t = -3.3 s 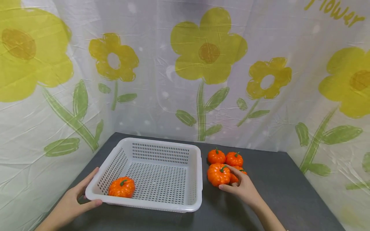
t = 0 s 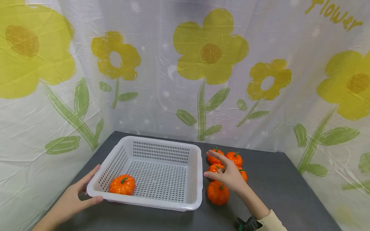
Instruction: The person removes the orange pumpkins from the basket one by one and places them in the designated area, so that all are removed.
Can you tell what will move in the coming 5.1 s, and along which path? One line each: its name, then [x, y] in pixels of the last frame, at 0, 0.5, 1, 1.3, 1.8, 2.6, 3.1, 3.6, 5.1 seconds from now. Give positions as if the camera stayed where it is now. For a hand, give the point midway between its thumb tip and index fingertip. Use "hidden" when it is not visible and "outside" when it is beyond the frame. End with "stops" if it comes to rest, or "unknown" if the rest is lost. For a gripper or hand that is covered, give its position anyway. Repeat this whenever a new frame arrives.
small orange pumpkin: [123, 185] [123, 185] [123, 185] [123, 185] [123, 185] [123, 185] [123, 185] [122, 187] [133, 163]
right hand: [203, 161] [185, 142] [167, 134] [155, 133] [143, 137] [127, 166] [124, 181] [123, 184] [133, 161]

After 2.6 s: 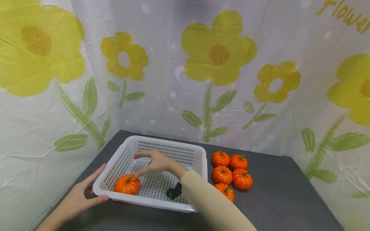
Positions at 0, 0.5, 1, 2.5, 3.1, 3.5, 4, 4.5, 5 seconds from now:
small orange pumpkin: [127, 185] [127, 185] [127, 186] [139, 162] [155, 165] [172, 166] [195, 170] [220, 172] [246, 181]
right hand: [132, 165] [129, 180] [128, 183] [138, 160] [154, 164] [171, 164] [194, 169] [219, 172] [244, 179]

